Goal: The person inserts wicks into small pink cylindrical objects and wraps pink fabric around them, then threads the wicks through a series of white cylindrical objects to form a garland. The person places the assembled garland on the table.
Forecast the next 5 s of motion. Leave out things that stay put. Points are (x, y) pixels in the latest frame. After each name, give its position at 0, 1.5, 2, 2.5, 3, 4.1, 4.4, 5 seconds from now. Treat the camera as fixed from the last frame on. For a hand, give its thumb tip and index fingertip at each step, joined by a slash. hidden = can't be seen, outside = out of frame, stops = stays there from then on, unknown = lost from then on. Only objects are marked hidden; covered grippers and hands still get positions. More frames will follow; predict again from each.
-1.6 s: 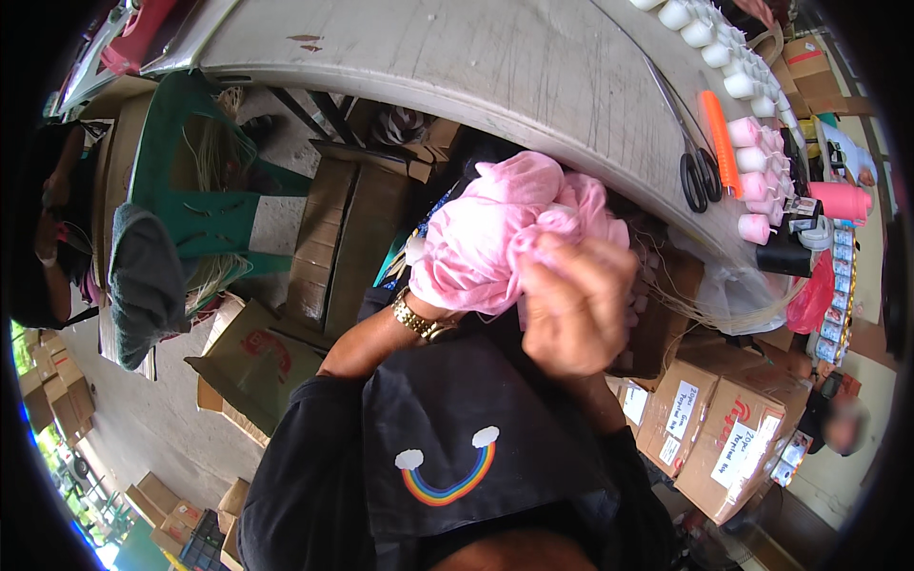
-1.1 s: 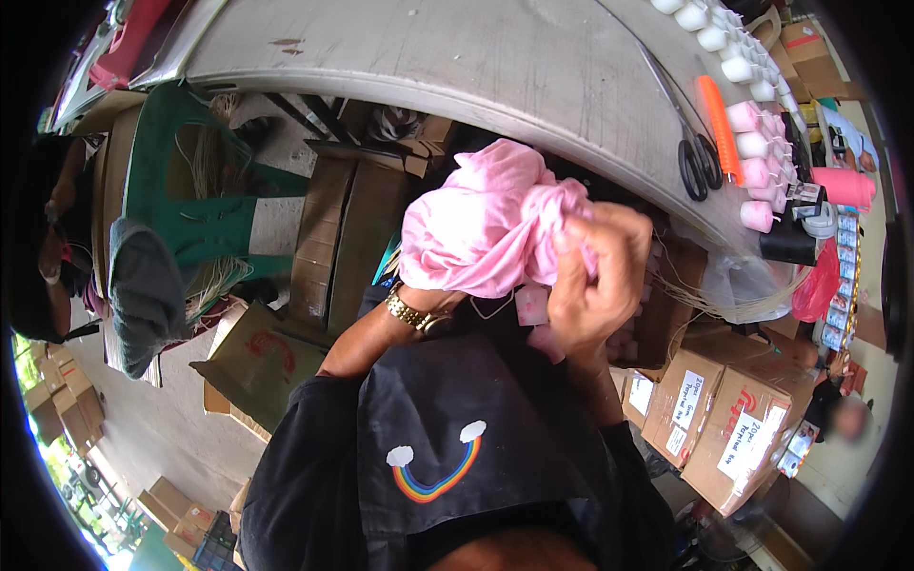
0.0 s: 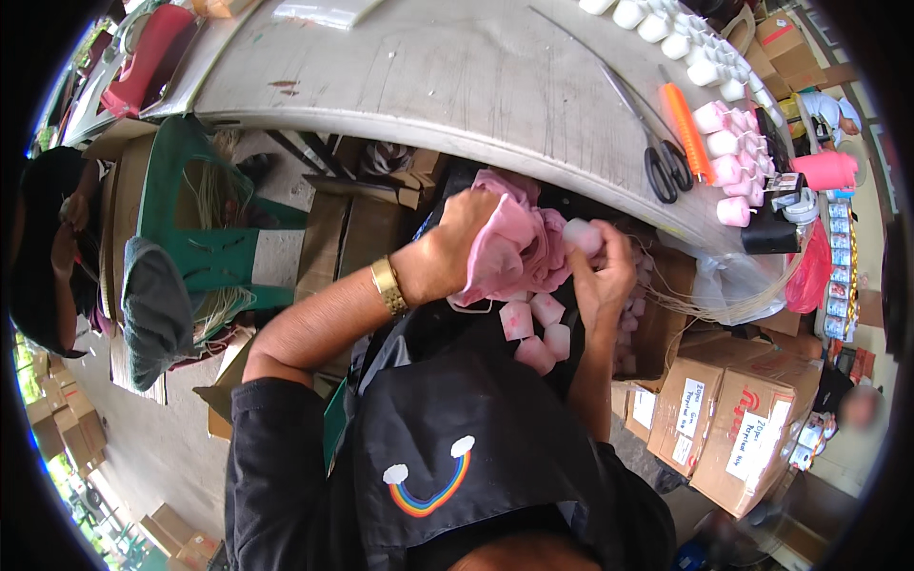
pink cloth: (514, 240) hidden (520, 222) stops
small pink candle: (581, 237) (520, 191) (508, 197) (516, 202) (515, 207) (508, 217) (504, 208) (522, 221)
white wick string: (468, 308) (549, 221) (538, 224) (556, 232) (528, 222) (531, 224) (522, 230) (476, 192)
left hand: (528, 256)/(531, 236) (552, 235)/(561, 219) (548, 234)/(554, 221) (478, 175)/(503, 134) (474, 177)/(498, 136) (504, 216)/(489, 142) (504, 211)/(480, 134) (533, 233)/(504, 150)
right hand: (576, 240)/(597, 218) (537, 245)/(521, 207) (567, 245)/(544, 235) (568, 238)/(573, 229) (531, 228)/(541, 214) (528, 234)/(532, 222) (526, 242)/(528, 217) (538, 240)/(544, 228)

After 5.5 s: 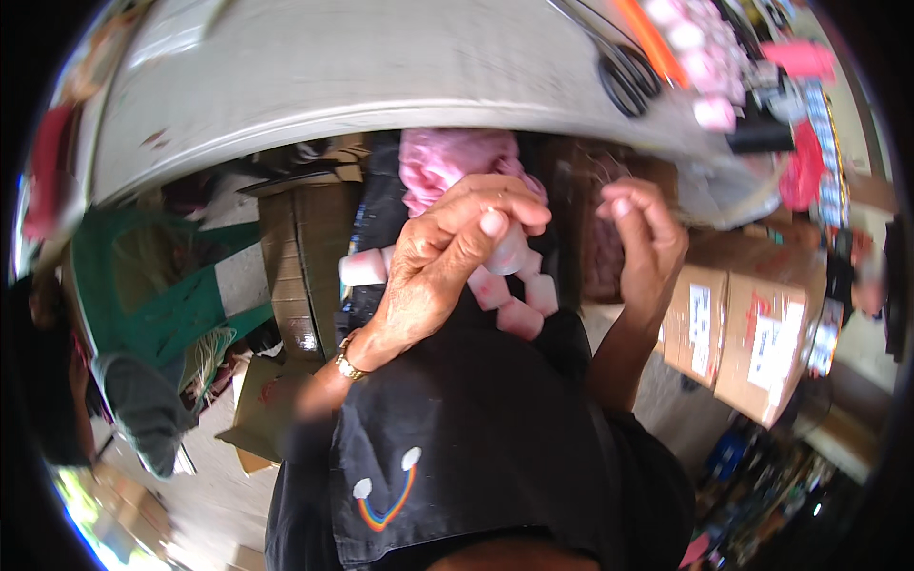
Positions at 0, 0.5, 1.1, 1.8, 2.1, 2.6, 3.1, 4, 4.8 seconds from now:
pink cloth: (460, 163) (460, 163) (460, 163) (493, 203) (486, 207) (487, 222) (505, 236) (432, 201) (488, 217)
small pink candle: (506, 251) (360, 269) stops
small pink candle: hidden hidden hidden (602, 185) (576, 188) (626, 160) (508, 207) (483, 178) hidden
white wick string: (428, 247) (453, 352) (453, 324) (448, 297) (429, 322) (441, 325) stops
left hand: (497, 222)/(535, 218) outside (460, 181)/(507, 208) (498, 182)/(490, 174) (441, 153)/(460, 162) (476, 183)/(493, 164) (427, 196)/(436, 168) (472, 199)/(472, 168) (545, 212)/(532, 185)
right hand: (616, 201)/(608, 193) (561, 223)/(565, 215) (552, 206)/(557, 193) (606, 206)/(594, 152) (581, 221)/(568, 154) (659, 194)/(622, 111) (486, 221)/(514, 180) (527, 215)/(518, 164) (557, 187)/(565, 167)

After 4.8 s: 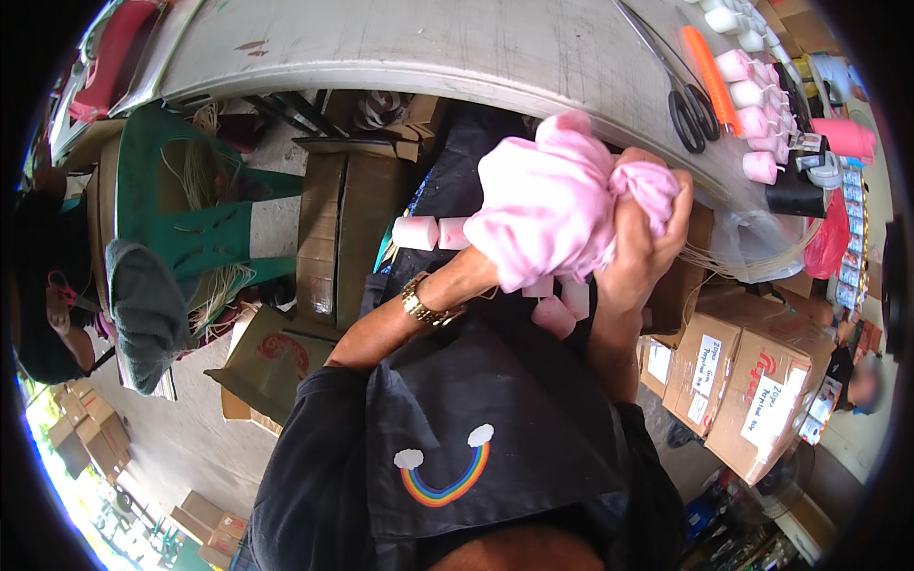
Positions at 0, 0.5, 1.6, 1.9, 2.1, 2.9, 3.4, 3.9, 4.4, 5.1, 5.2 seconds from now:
pink cloth: (557, 204) (540, 207) (547, 194) (516, 181) (523, 186) (535, 240) stops
small pink candle: hidden hidden hidden (559, 173) (566, 175) (668, 210) (557, 188) (499, 134) (491, 139) stops
white wick string: (490, 294) (490, 294) (490, 294) (490, 294) (490, 294) (491, 266) (507, 235) (519, 204) (531, 172) (502, 154) (498, 155)
left hand: (605, 214)/(597, 189) (585, 190)/(585, 176) (589, 205)/(578, 188) (587, 160)/(594, 168) (589, 174)/(590, 173) (536, 154)/(535, 139) (510, 138)/(566, 162) (514, 158)/(560, 125) (457, 128)/(493, 79) (468, 130)/(483, 100) (468, 130)/(480, 99)
right hand: (620, 194)/(631, 177) (570, 228)/(592, 187) (590, 204)/(615, 199) (588, 190)/(608, 175) (591, 212)/(602, 163) (685, 206)/(699, 175) (661, 191)/(659, 110) (503, 201)/(518, 182) (562, 187)/(571, 174) (551, 170)/(554, 160) (549, 173)/(550, 163)

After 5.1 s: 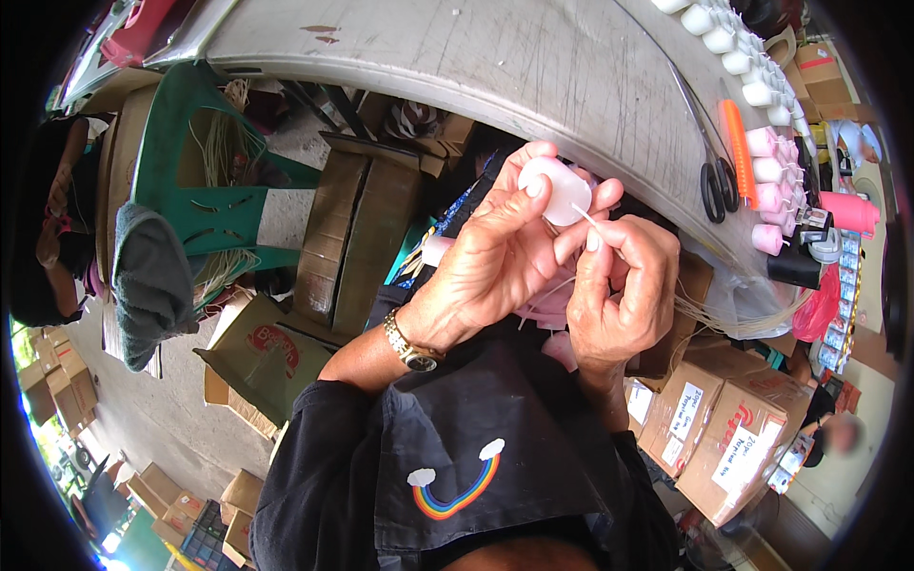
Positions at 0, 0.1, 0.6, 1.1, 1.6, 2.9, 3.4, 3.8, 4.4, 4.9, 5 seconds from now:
small pink candle: (557, 193) (555, 192) (539, 180) (554, 187) (551, 190) (575, 216) (569, 225) (530, 199) (518, 262) (533, 265) (534, 270)
white wick string: (588, 220) (583, 219) (566, 226) (596, 223) (588, 232) (576, 320) (574, 343) (616, 228) (590, 198) (621, 212) (624, 216)
left hand: (539, 177)/(550, 148) (539, 177)/(547, 146) (550, 196)/(541, 132) (568, 208)/(553, 137) (576, 219)/(553, 141) (600, 249)/(587, 168) (595, 266)/(580, 183) (517, 189)/(540, 155) (539, 225)/(554, 213) (554, 221)/(556, 240) (556, 228)/(556, 248)
right hand: (599, 226)/(606, 219) (596, 228)/(602, 221) (587, 233)/(581, 212) (606, 231)/(633, 225) (591, 244)/(604, 226) (599, 241)/(604, 244) (593, 249)/(592, 253) (593, 229)/(597, 225) (571, 228)/(578, 223) (601, 230)/(620, 219) (614, 233)/(637, 214)

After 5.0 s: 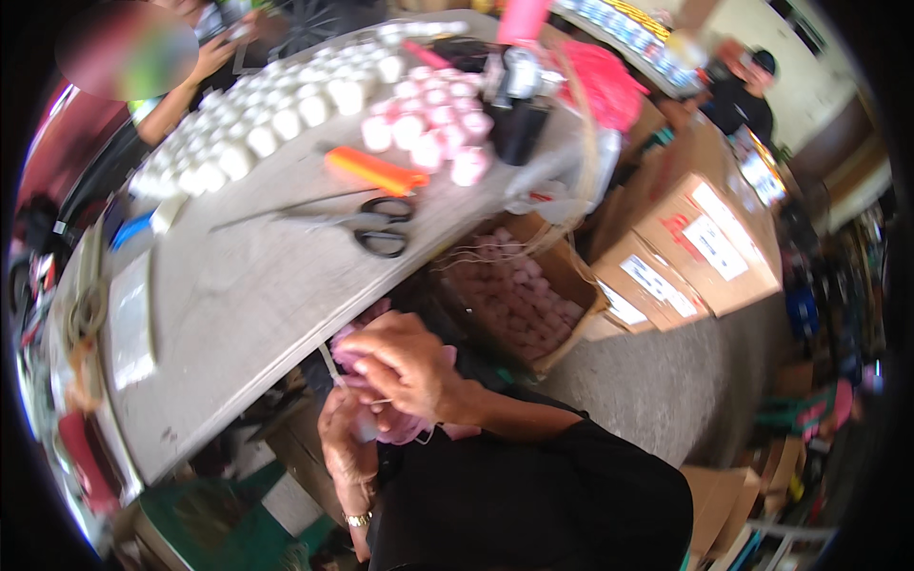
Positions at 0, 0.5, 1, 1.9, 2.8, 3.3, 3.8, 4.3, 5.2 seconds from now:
small pink candle: (366, 425) (378, 421) (380, 420) (374, 419) (351, 418) (304, 410) (296, 409) (297, 408) (315, 414)
white wick string: (333, 367) (365, 382) (372, 384) (379, 396) (357, 394) (317, 383) (317, 386) stops
black-handled scissors: (354, 221) (354, 221) (354, 221) (312, 233) (271, 272) stops
thin metal rod: (290, 208) (290, 208) (290, 208) (278, 198) (372, 194) (395, 410) (365, 416) (364, 417) (373, 420)
left hand: (343, 395)/(364, 397) (365, 392)/(380, 394) (367, 392)/(382, 393) (362, 394)/(377, 396) (324, 395)/(340, 393) (282, 397)/(281, 398) (281, 402)/(277, 397) (284, 399)/(278, 402) (283, 408)/(292, 408)
right hand: (362, 360)/(347, 343) (372, 259)/(357, 253) (343, 181)/(343, 180) (338, 226)/(333, 214) (452, 249)/(420, 224) (482, 392)/(447, 395) (472, 400)/(431, 406) (473, 404)/(432, 408) (459, 415)/(423, 414)

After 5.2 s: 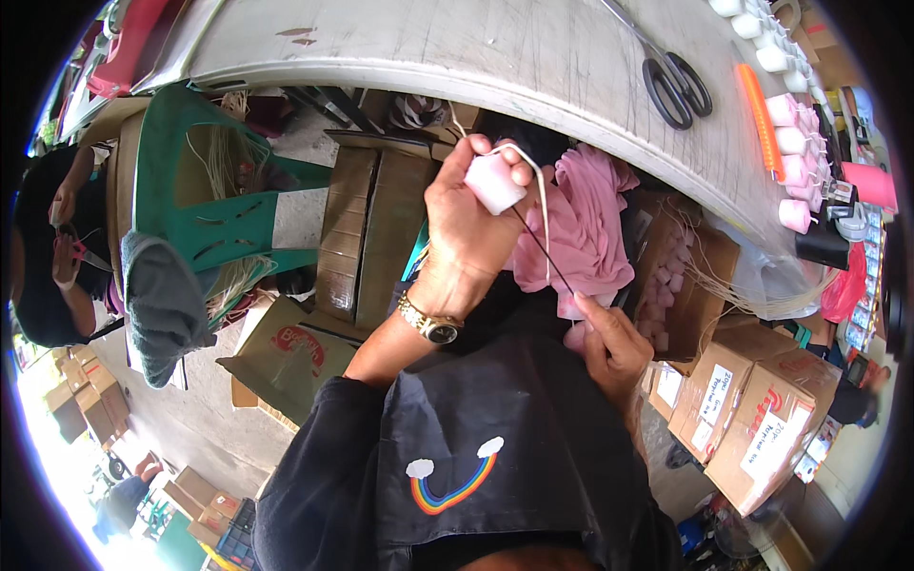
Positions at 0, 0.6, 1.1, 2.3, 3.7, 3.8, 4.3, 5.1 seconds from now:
small pink candle: (496, 181) (529, 199) (561, 217) (561, 191) (572, 198) (568, 196) (574, 200) (573, 203)
white wick string: (537, 174) (600, 236) (618, 210) (590, 214) (597, 235) (601, 231) (604, 228) (610, 230)
thin metal rod: (546, 253) (726, 81) stops
left hand: (465, 138)/(482, 151) (584, 204)/(598, 225) (541, 197)/(586, 172) (543, 175)/(561, 152) (580, 212)/(576, 155) (579, 210)/(575, 153) (586, 215)/(579, 156) (592, 224)/(581, 157)
right hand: (591, 327)/(579, 297) (738, 169)/(733, 137) (641, 216)/(636, 196) (606, 214)/(609, 205) (613, 236)/(619, 230) (617, 234)/(623, 229) (611, 226)/(616, 229) (605, 230)/(613, 234)

